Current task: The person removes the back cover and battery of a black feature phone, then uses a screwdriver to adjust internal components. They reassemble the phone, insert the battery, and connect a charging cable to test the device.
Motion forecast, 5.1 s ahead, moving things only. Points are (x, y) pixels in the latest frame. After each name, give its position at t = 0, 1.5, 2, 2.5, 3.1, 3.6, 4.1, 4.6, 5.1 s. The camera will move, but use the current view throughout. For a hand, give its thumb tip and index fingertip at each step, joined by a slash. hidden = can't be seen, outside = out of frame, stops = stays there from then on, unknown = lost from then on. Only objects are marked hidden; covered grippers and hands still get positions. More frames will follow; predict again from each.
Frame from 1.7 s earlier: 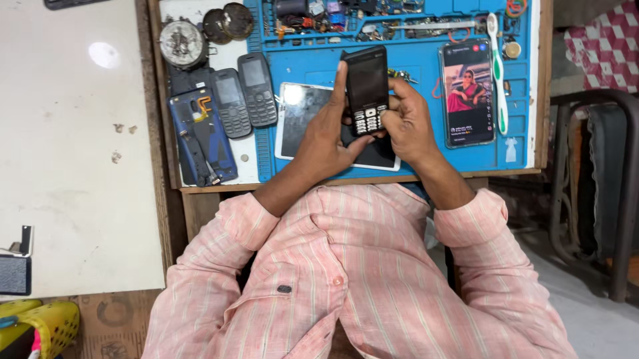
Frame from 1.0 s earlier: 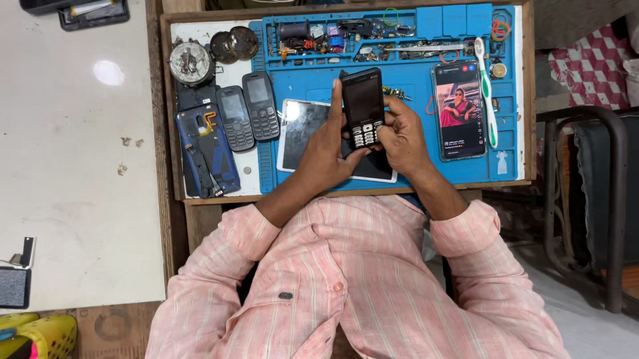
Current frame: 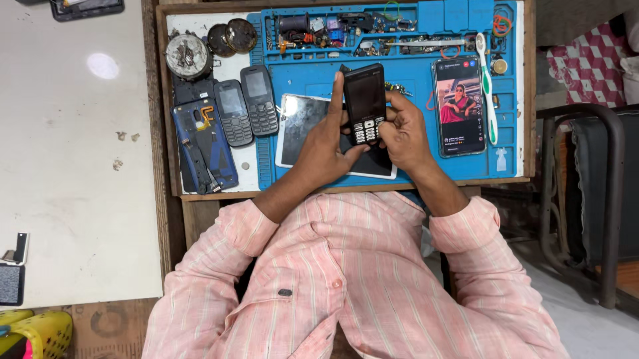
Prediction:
black feature phone with silver keys: (365, 104) (360, 109) (362, 109) (366, 115) (366, 120) (367, 122) (368, 121) (359, 111) (366, 111)
white charging cable: hidden hidden hidden hidden (594, 105) outside outside (445, 23) (445, 50)
left hand: (367, 149)/(332, 77) (354, 111)/(359, 106) (357, 113)/(357, 103) (365, 116)/(360, 112) (362, 120)/(366, 108) (364, 126)/(365, 115) (368, 125)/(371, 111) (354, 112)/(357, 96) (351, 120)/(363, 103)
right hand: (383, 123)/(370, 98) outside unknown

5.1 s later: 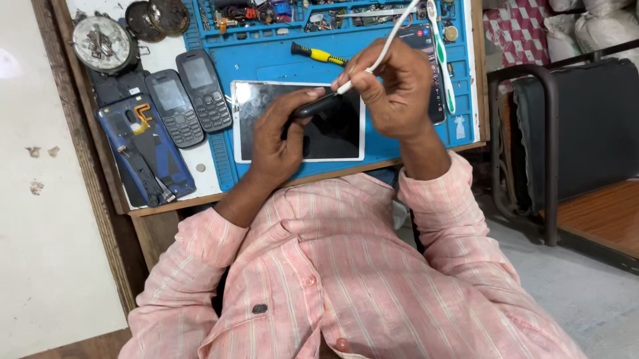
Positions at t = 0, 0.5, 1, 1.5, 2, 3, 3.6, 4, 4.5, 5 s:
black feature phone with silver keys: (316, 105) (275, 93) (286, 109) (294, 107) (298, 105) (299, 103) (301, 103) (297, 95) (289, 76) (299, 78)
white charging cable: (389, 42) (385, 45) (390, 44) (386, 47) (387, 44) (381, 39) (380, 42) (363, 37) outside outside
left hand: (302, 114)/(312, 97) (254, 79)/(282, 52) (271, 112)/(299, 62) (307, 127)/(288, 64) (327, 130)/(284, 64) (329, 126)/(279, 63) (331, 125)/(288, 63) (317, 117)/(267, 57) (307, 110)/(254, 55) (311, 114)/(264, 55)
right hand: (358, 83)/(356, 73) (342, 86)/(342, 71) (336, 73)/(345, 71) (325, 74)/(337, 71) (332, 67)/(342, 68) (332, 63)/(337, 70) (331, 65)/(335, 70) (319, 77)/(322, 73) (309, 77)/(308, 62) (305, 81)/(303, 66)

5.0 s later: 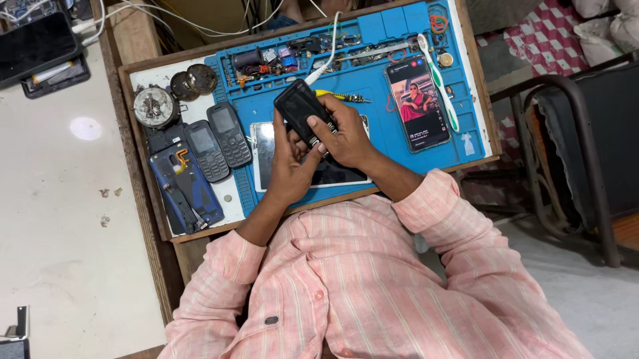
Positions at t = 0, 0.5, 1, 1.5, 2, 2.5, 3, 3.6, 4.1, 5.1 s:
black feature phone with silver keys: (306, 118) (304, 119) (305, 119) (303, 123) (303, 124) (289, 112) (294, 115) (298, 114) (297, 118) (292, 117)
white charging cable: (332, 52) (330, 54) (331, 54) (329, 61) (326, 65) (305, 65) (314, 69) (309, 76) (303, 84) hidden
left hand: (319, 147)/(276, 104) (321, 147)/(282, 105) (321, 149)/(282, 107) (323, 148)/(307, 117) (324, 150)/(310, 120) (303, 133)/(298, 116) (307, 135)/(300, 119) (309, 137)/(299, 122) (307, 138)/(296, 120) (302, 144)/(255, 108)
right hand: (309, 120)/(308, 108) (307, 122)/(309, 111) (309, 124)/(308, 111) (302, 144)/(305, 119) (305, 143)/(307, 121) (314, 125)/(313, 121) (311, 129)/(310, 131) (310, 132)/(310, 133) (310, 132)/(309, 133) (318, 132)/(309, 130)

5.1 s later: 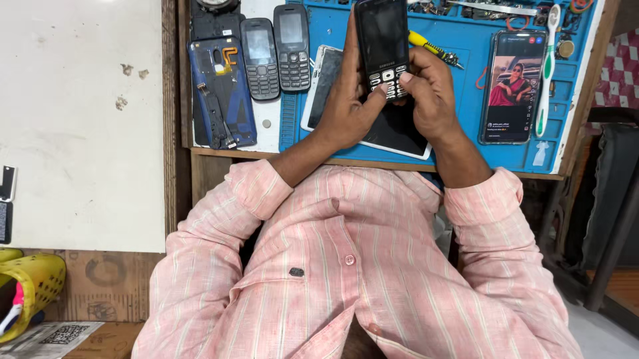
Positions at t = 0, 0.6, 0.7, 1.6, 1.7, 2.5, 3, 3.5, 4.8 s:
white charging cable: hidden outside (412, 0) outside outside hidden hidden outside outside
left hand: (382, 87)/(349, 20) (382, 88)/(355, 23) (384, 85)/(354, 22) (391, 83)/(363, 25) (390, 81)/(365, 23) (403, 98)/(364, 22) (401, 99)/(364, 22) (399, 99)/(365, 15) (401, 102)/(372, 21)
right hand: (406, 78)/(394, 72) (403, 71)/(395, 74) (404, 71)/(397, 73) (405, 69)/(403, 74) (408, 66)/(402, 72) (408, 63)/(399, 64) (406, 65)/(396, 64) (403, 70)/(394, 67) (409, 82)/(391, 57)

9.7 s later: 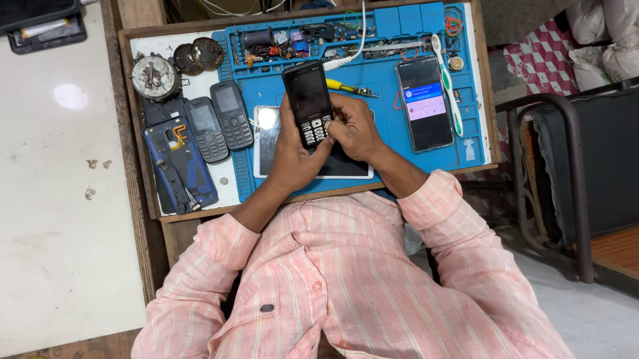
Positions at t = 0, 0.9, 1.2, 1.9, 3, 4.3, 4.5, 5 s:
right hand: (333, 124)/(314, 109) (335, 123)/(314, 107) (335, 124)/(315, 107) (333, 124)/(314, 111) (330, 124)/(313, 106) (324, 123)/(316, 110) (326, 123)/(321, 113) (328, 123)/(329, 114)

